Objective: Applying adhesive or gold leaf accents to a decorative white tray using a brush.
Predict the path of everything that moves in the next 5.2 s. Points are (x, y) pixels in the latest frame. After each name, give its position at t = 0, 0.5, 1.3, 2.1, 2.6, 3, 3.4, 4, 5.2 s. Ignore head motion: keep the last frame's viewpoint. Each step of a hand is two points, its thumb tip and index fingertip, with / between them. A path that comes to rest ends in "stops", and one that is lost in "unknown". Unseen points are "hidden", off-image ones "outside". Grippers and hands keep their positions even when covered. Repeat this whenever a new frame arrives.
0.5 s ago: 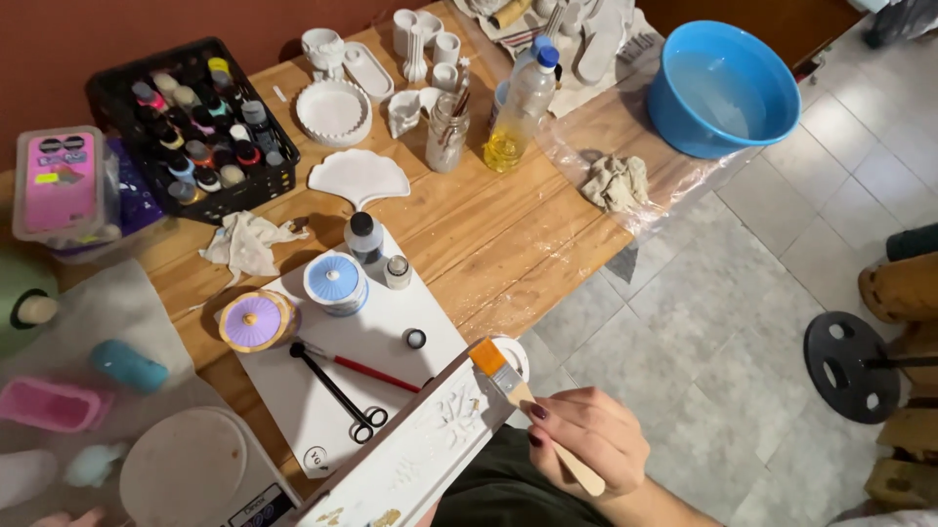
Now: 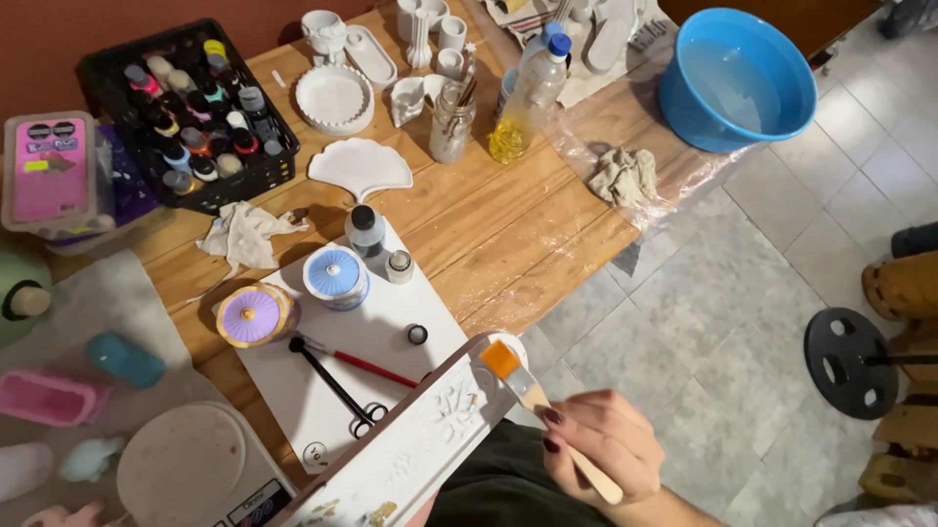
long white oval decorative tray: hidden (408, 455) (418, 405) (405, 394) (394, 370) (351, 354) (282, 444) (347, 311) (330, 392)
flat brush with orange bristles and wooden handle: (550, 419) (510, 468) outside outside outside outside outside outside outside
right hand: (554, 422)/(557, 417) (510, 476)/(512, 463) outside outside outside outside outside outside outside

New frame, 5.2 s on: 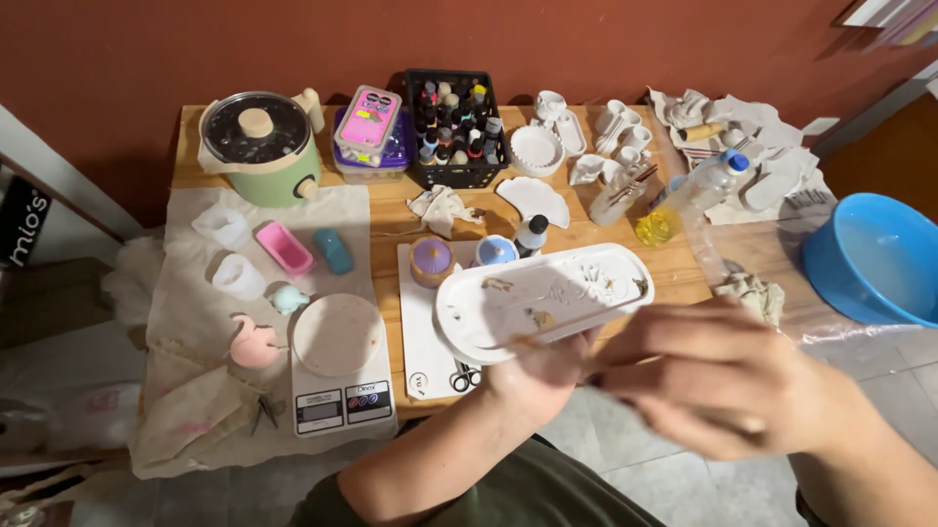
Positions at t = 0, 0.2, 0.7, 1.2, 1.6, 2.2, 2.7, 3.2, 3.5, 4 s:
long white oval decorative tray: (544, 302) (536, 303) (537, 341) (506, 330) (508, 342) (521, 328) (538, 328) (540, 329) (541, 328) (548, 329)
flat brush with orange bristles and wooden handle: (616, 378) (794, 352) (725, 370) (706, 469) (719, 405) (719, 430) (701, 440) (674, 452) (678, 452) (685, 440)
left hand: (512, 290)/(568, 288) (484, 270)/(549, 254) (509, 283)/(585, 286) (497, 304)/(550, 303) (497, 308)/(553, 307) (512, 300)/(569, 294) (530, 296)/(584, 286) (535, 295)/(587, 284) (535, 295)/(585, 284) (542, 293)/(593, 282)
right hand: (632, 410)/(606, 400) (782, 381)/(757, 360) (744, 384)/(733, 364) (725, 486)/(720, 469) (758, 412)/(739, 403) (722, 447)/(735, 441) (687, 453)/(709, 452) (675, 463)/(695, 463) (683, 459)/(700, 464) (683, 447)/(704, 449)

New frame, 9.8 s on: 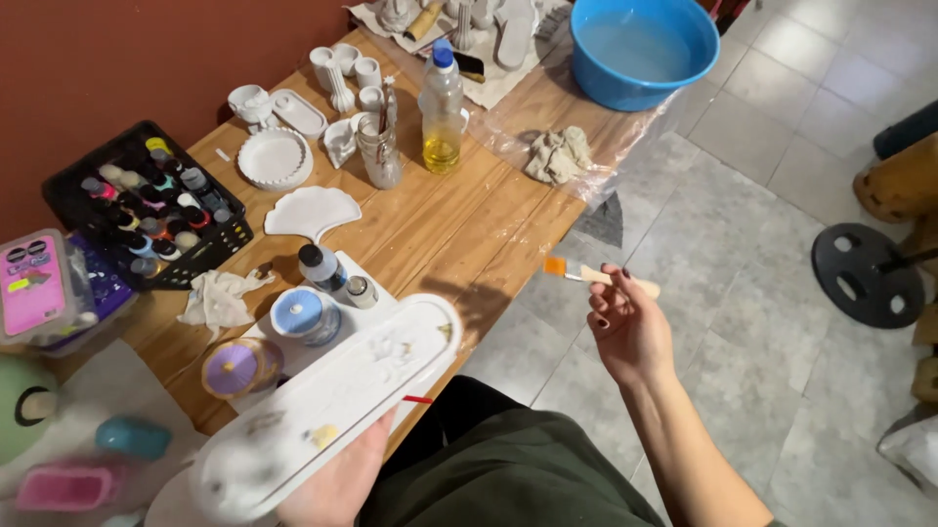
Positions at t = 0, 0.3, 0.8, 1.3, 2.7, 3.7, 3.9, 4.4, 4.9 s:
long white oval decorative tray: hidden (433, 313) (475, 203) (480, 223) (468, 231) stops
flat brush with orange bristles and wooden handle: (601, 277) (603, 271) (620, 230) (612, 212) (590, 205) (427, 201) (387, 136) hidden hidden
right hand: (626, 278)/(609, 272) (619, 272)/(602, 260) (635, 230)/(620, 225) (627, 214)/(612, 209) (608, 201)/(593, 200) (445, 191)/(440, 187) (392, 120)/(391, 126) (396, 150)/(398, 150) (396, 397)/(387, 367)

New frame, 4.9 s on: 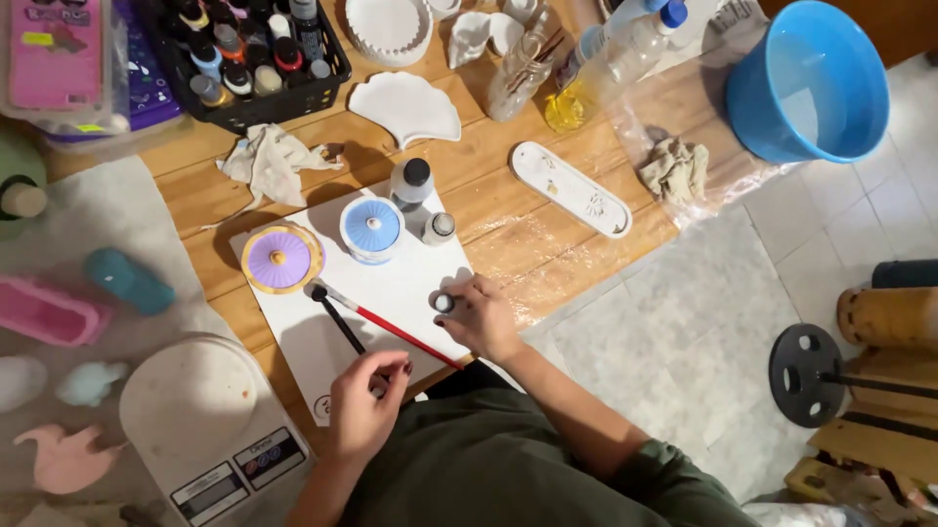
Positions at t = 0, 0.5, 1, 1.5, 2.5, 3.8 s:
small clear adhesive bottle: (438, 228) (442, 236) (476, 259) (520, 328) (521, 368) (517, 364)
small black bottle cap: (443, 303) (506, 277) (545, 240) (598, 316) (579, 368) (564, 339)
left hand: (403, 369)/(402, 354) (460, 259)/(419, 220) (484, 280)/(455, 234) (549, 376)/(519, 326) (562, 424)/(522, 368) (546, 418)/(514, 363)
right hand: (441, 325)/(447, 292) (505, 292)/(513, 266) (567, 270)/(567, 230) (679, 411)/(682, 393) (740, 509)/outside (685, 452)/(612, 421)

